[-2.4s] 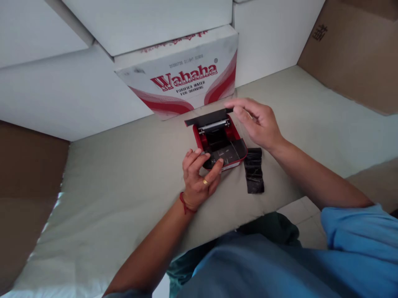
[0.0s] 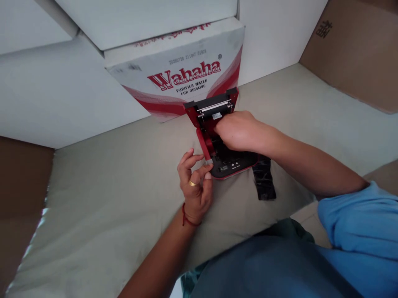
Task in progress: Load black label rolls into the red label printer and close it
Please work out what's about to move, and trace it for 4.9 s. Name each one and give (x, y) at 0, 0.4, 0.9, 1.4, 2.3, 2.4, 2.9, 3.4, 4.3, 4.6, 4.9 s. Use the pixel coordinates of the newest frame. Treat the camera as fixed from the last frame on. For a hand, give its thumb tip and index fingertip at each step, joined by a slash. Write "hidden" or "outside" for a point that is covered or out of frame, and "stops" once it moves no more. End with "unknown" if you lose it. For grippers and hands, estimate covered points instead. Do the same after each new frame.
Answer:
red and black label printer: (219, 141) (219, 141) (219, 141) (219, 141) (219, 141) (219, 141) (219, 141) (225, 136) (230, 139) stops
black label roll: (220, 143) (221, 140) (220, 131) (290, 145) stops
black label roll: (264, 177) (264, 177) (264, 177) (264, 177) (273, 154) (245, 148) (227, 143) (228, 145) hidden hidden hidden
left hand: (205, 173)/(212, 168) (206, 174)/(211, 165) (206, 173)/(212, 163) (216, 180)/(213, 166) (224, 182)/(219, 171) (225, 186)/(222, 176) (233, 185)/(238, 172) (232, 187)/(239, 176) (230, 188)/(237, 179) (208, 172)/(215, 152) (208, 170)/(218, 154)
right hand: (222, 136)/(218, 138) (228, 138)/(222, 133) (228, 135)/(222, 129) (284, 138)/(277, 137) (277, 156)/(265, 141) (248, 146)/(234, 138) (228, 134)/(217, 129) (240, 93)/(229, 81) (247, 163)/(239, 148) (251, 161)/(242, 154) (251, 164)/(243, 158)

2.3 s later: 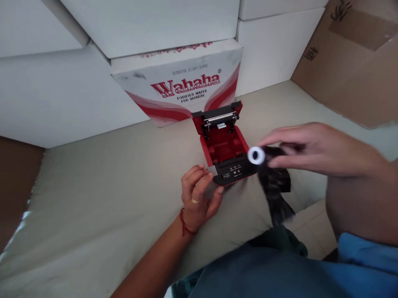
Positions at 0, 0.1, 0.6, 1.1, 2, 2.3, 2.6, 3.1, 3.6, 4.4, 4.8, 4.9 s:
black label roll: (282, 179) (282, 179) (282, 179) (282, 179) (282, 179) (282, 179) (282, 179) (282, 179) (282, 179) (282, 179) (282, 179) (286, 162)
black label roll: (266, 161) (240, 154) (224, 149) (224, 151) hidden hidden hidden hidden (225, 154) (278, 153) (263, 186) (262, 189)
left hand: (219, 187)/(216, 175) (220, 190)/(218, 180) (228, 190)/(233, 177) (227, 191)/(234, 181) (225, 193)/(232, 183) (204, 176)/(212, 157) (205, 174)/(215, 159) (203, 181)/(214, 173) (204, 181)/(214, 171) (199, 169)/(193, 189) stops
right hand: (270, 163)/(259, 149) (243, 153)/(231, 144) (225, 140)/(215, 135) (238, 104)/(228, 92) (242, 169)/(235, 154) (246, 167)/(238, 160) (246, 169)/(239, 163) (251, 180)/(241, 174) (231, 144)/(239, 153) (282, 161)/(269, 149) (265, 163)/(260, 161) (271, 156)/(267, 153)

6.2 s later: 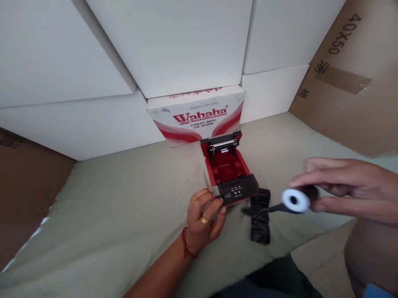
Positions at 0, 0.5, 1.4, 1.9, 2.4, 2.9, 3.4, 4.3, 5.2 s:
black label roll: (300, 199) (227, 166) (226, 171) hidden hidden hidden hidden (225, 171) (281, 182)
left hand: (220, 205)/(223, 202) (231, 216)/(235, 206) (227, 210)/(236, 202) (228, 211)/(238, 207) (204, 191)/(215, 177) (209, 199)/(217, 192) (205, 194)/(218, 195) (227, 207)/(216, 184) (226, 204)/(214, 184)
right hand: (305, 200)/(295, 181) (231, 164)/(224, 158) (236, 132)/(233, 119) (249, 170)/(239, 172) (248, 174)/(240, 178) (252, 195)/(244, 190) (248, 197)/(242, 195) (229, 167)/(225, 164) (267, 188)/(259, 185)

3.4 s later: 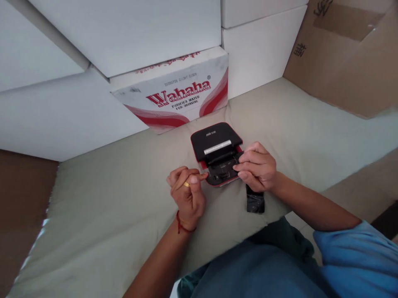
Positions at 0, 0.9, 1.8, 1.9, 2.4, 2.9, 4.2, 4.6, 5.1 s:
black label roll: hidden (217, 152) (274, 156) stops
black label roll: (256, 199) (256, 199) (256, 199) (251, 187) hidden (207, 154) hidden hidden hidden
left hand: (194, 178)/(209, 178) (220, 187)/(205, 167) (219, 184)/(204, 167) (218, 183)/(205, 168) (212, 187)/(200, 172) (228, 206)/(222, 183) (200, 184)/(209, 163) (206, 183)/(209, 166) (196, 179)/(209, 176)
right hand: (238, 175)/(232, 174) (219, 148)/(216, 146) (260, 164)/(253, 161) (257, 168)/(252, 166) (256, 163)/(239, 155) (225, 145)/(215, 143) (233, 153)/(223, 150) (235, 166)/(222, 154) (248, 172)/(236, 173)

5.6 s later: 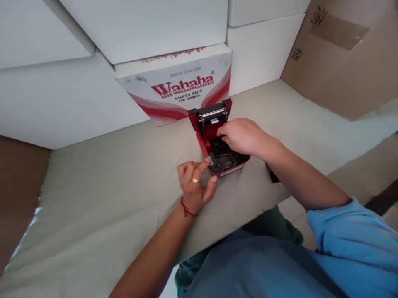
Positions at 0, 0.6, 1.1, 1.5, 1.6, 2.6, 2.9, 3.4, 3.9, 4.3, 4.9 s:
red and black label printer: (216, 138) (216, 138) (216, 138) (216, 138) (216, 138) (216, 138) (217, 137) (219, 143) (221, 145) (216, 139) (216, 139)
black label roll: (273, 174) (273, 174) (273, 174) (274, 158) (276, 158) (217, 144) (217, 143) hidden hidden hidden (218, 146)
black label roll: (220, 147) (229, 143) (254, 174) stops
left hand: (215, 175)/(212, 161) (218, 174)/(213, 159) (218, 173)/(213, 159) (219, 173)/(214, 159) (219, 173)/(214, 159) (222, 181)/(229, 168) (225, 184)/(234, 170) (227, 186)/(229, 166) (208, 169)/(209, 151) (199, 173)/(209, 159) (202, 170)/(212, 160)
right hand: (225, 138)/(221, 142) (237, 142)/(232, 134) (262, 143)/(254, 140) (273, 153)/(266, 152) (277, 154)/(269, 152) (216, 134)/(208, 132) (226, 104)/(219, 92) (239, 149)/(230, 144) (239, 147)/(228, 145) (244, 165)/(232, 160) (228, 135)/(224, 143)

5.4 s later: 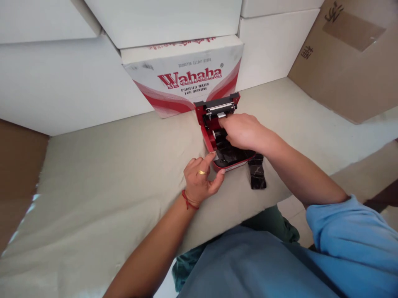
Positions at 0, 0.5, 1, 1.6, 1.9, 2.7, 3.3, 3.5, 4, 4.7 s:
red and black label printer: (222, 134) (222, 134) (222, 134) (222, 134) (222, 134) (227, 138) stops
black label roll: (221, 137) (279, 149) (288, 147) (288, 147) (288, 147) (288, 147) (288, 147) (288, 147) (288, 147) (280, 155)
black label roll: (257, 171) (257, 171) (270, 165) (221, 136) (222, 140) hidden hidden hidden hidden (228, 143)
left hand: (221, 169)/(217, 153) (221, 168)/(218, 153) (222, 168)/(219, 153) (225, 173)/(231, 156) (227, 176)/(236, 160) (234, 187)/(241, 169) (215, 164)/(215, 147) (215, 165)/(216, 156) (207, 162)/(216, 156) (224, 163)/(216, 148)
right hand: (228, 136)/(220, 132) (279, 143)/(275, 141) (270, 166)/(258, 161) (227, 134)/(219, 133) unknown

